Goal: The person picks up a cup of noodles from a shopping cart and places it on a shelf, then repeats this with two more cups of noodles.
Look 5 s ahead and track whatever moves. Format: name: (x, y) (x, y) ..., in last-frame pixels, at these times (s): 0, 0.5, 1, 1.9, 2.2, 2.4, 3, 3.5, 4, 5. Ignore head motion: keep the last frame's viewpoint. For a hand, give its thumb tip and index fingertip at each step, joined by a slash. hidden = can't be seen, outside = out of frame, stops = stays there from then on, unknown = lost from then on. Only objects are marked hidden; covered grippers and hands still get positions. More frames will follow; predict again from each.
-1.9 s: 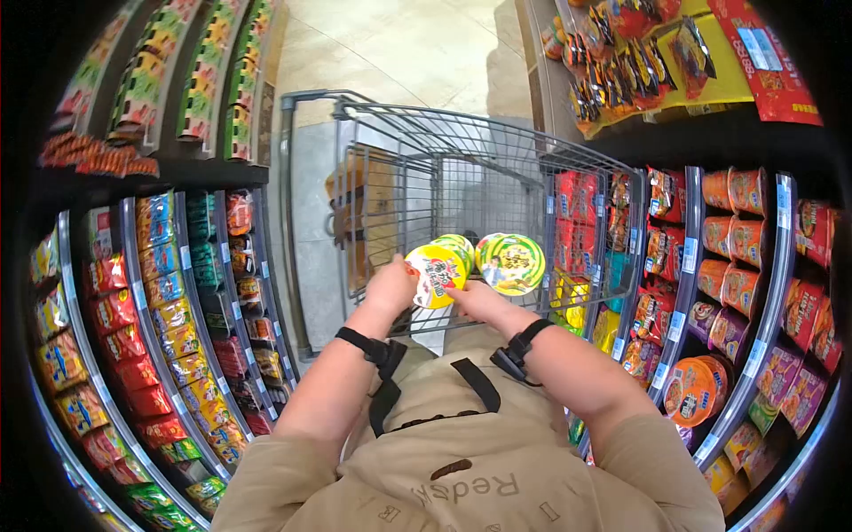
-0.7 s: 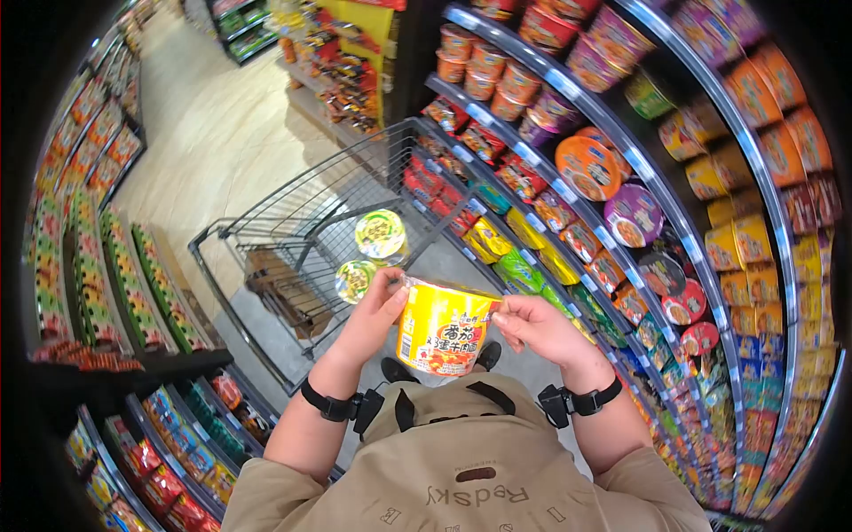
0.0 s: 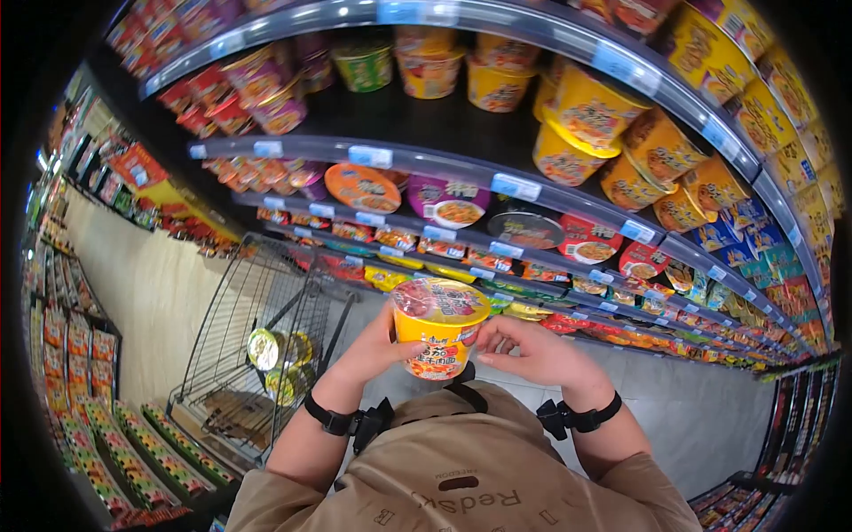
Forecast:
yellow tomato noodle cup: (438, 327) (484, 223) (479, 121) (484, 131) (491, 117) stops
left hand: (427, 350)/(421, 294) (490, 278)/(450, 193) (475, 140)/(462, 94) (480, 141)/(470, 102) (460, 154)/(445, 86) (416, 194)/(401, 136) (266, 345)/(239, 311) (204, 415)/(184, 396) (197, 446)/(180, 432) (256, 359)/(260, 371)
right hand: (484, 362)/(484, 348) (568, 295)/(551, 241) (532, 189)/(530, 131) (633, 257)/(599, 242) (665, 302)/(628, 286) (651, 318)/(622, 305) (522, 323)/(506, 309) (358, 357)/(350, 345) (255, 380)/(252, 371) (269, 339)/(280, 334)

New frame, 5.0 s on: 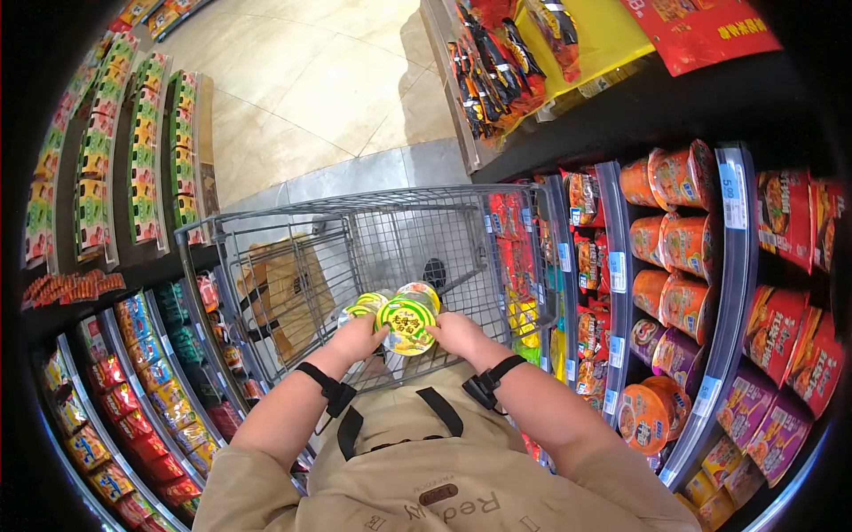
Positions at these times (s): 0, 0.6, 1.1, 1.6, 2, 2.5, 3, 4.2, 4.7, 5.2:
green and yellow noodle cup: (406, 325) (342, 378) (293, 461) (346, 485) (471, 500) (608, 531) (672, 524) (714, 468) stops
left hand: (388, 330)/(373, 329) (338, 417)/(309, 354) (271, 470)/(268, 423) (314, 484)/(326, 449) (452, 511)/(453, 468) outside/(633, 511) outside/(684, 517) (688, 480)/(735, 454) (606, 518)/(649, 510) outside
right hand: (427, 329)/(439, 330) (377, 366)/(392, 386) (317, 487)/(339, 471) (364, 509)/(372, 473) (497, 523)/(501, 497) outside outside (679, 527)/(706, 497) outside/(628, 523) outside/(595, 527)

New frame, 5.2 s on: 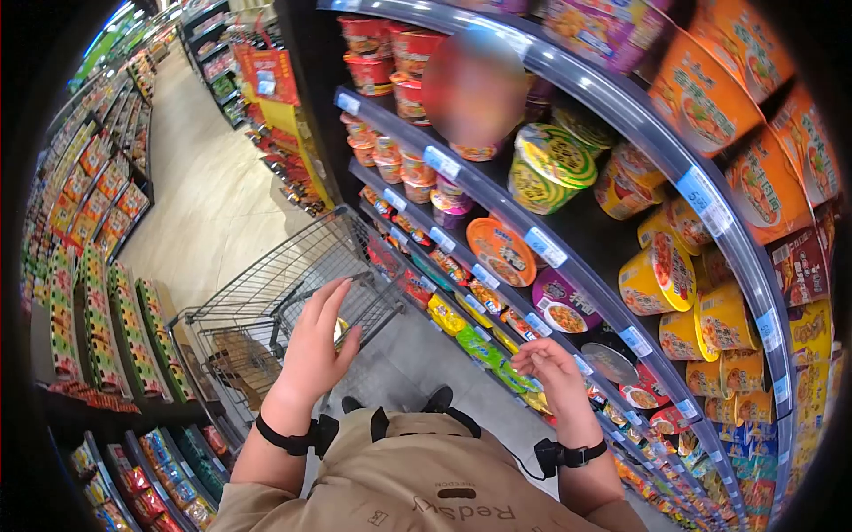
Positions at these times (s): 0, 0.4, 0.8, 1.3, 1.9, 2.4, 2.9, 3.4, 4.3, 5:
green and yellow noodle cup: (338, 330) (338, 330) (338, 330) (338, 330) (338, 330) (327, 335) (259, 333) (225, 374) (411, 399) (587, 323)
left hand: (356, 332)/(348, 283) (225, 376)/(215, 347) (181, 403)/(173, 386) (207, 393)/(205, 384) (300, 349)/(299, 348) (312, 339)/(303, 341) (227, 352)/(217, 328) (194, 399)/(201, 355) (369, 400)/(407, 354) (564, 369)/(577, 281)
right hand: (534, 356)/(523, 349) (422, 362)/(417, 374) (291, 375)/(298, 390) (286, 335)/(291, 348) (330, 316)/(341, 318) (329, 320)/(342, 323) (269, 317)/(276, 331) (225, 379)/(231, 398) (427, 433)/(445, 380) (604, 359)/(616, 327)

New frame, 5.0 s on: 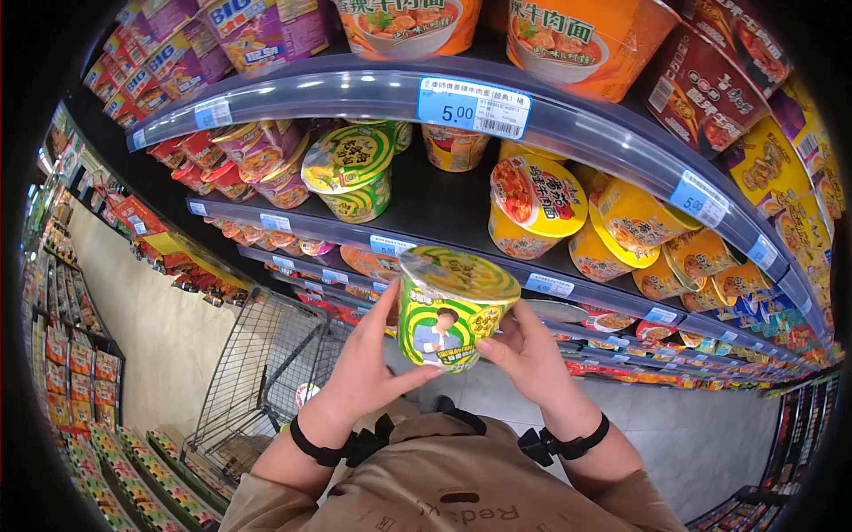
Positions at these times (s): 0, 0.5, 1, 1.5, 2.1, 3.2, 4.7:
green and yellow noodle cup: (453, 309) (434, 217) (438, 214) (437, 203) (440, 189) stops
left hand: (437, 373)/(400, 282) (413, 277)/(378, 193) (420, 243)/(396, 183) (420, 235)/(392, 180) (382, 325)/(388, 305) (244, 504)/(236, 495) (237, 476)/(235, 468)
right hand: (479, 344)/(490, 295) (464, 281)/(481, 221) (457, 269)/(482, 211) (457, 260)/(476, 202) (494, 359)/(480, 339) (345, 441)/(341, 438) (261, 433)/(266, 432)

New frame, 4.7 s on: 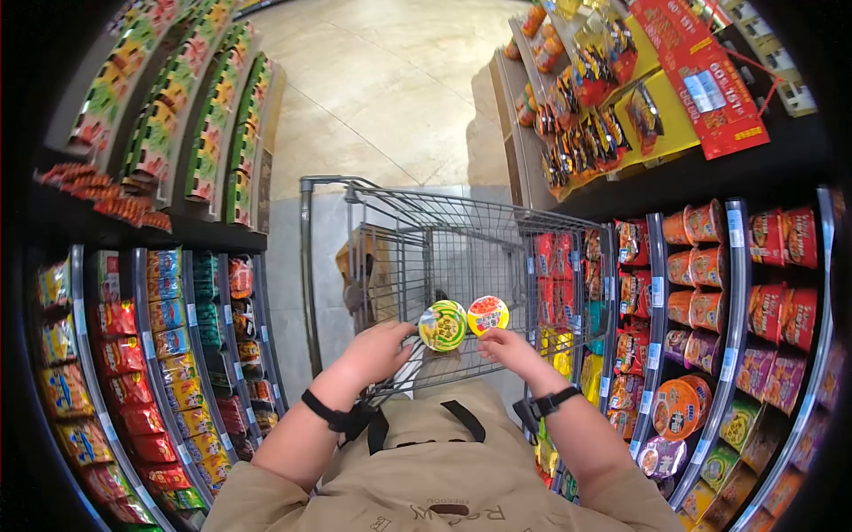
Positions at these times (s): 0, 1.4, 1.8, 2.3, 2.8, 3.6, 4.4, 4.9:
green and yellow noodle cup: (443, 326) (412, 374) (334, 486) (386, 519) outside (670, 529) (755, 459) (756, 446)
left hand: (409, 350)/(412, 331) (398, 422)/(371, 334) (328, 491)/(287, 414) (368, 531)/(348, 466) outside/(561, 518) outside/(681, 508) (743, 464)/(771, 433) (745, 445)/(763, 426)
right hand: (484, 341)/(479, 339) (463, 365)/(468, 395) (378, 510)/(385, 516) outside/(419, 529) outside outside (728, 495)/(747, 476) (744, 478)/(753, 462)

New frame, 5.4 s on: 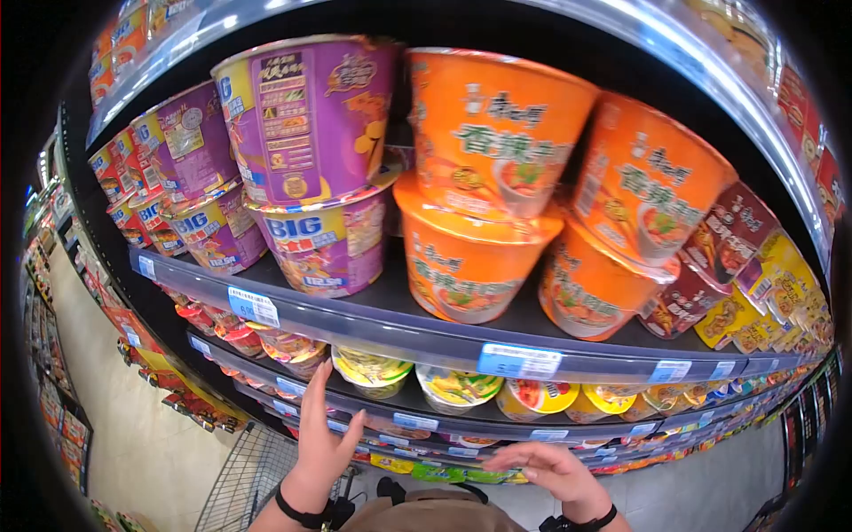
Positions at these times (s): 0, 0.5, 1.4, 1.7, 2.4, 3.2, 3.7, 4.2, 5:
yellow tomato noodle cup: (309, 527) (309, 527) (309, 527) (309, 527) (309, 527) (309, 527) (309, 526) (315, 529) outside
left hand: (358, 418)/(325, 369) outside unknown
right hand: (523, 473)/(500, 452) (543, 526)/(525, 520) outside outside unknown

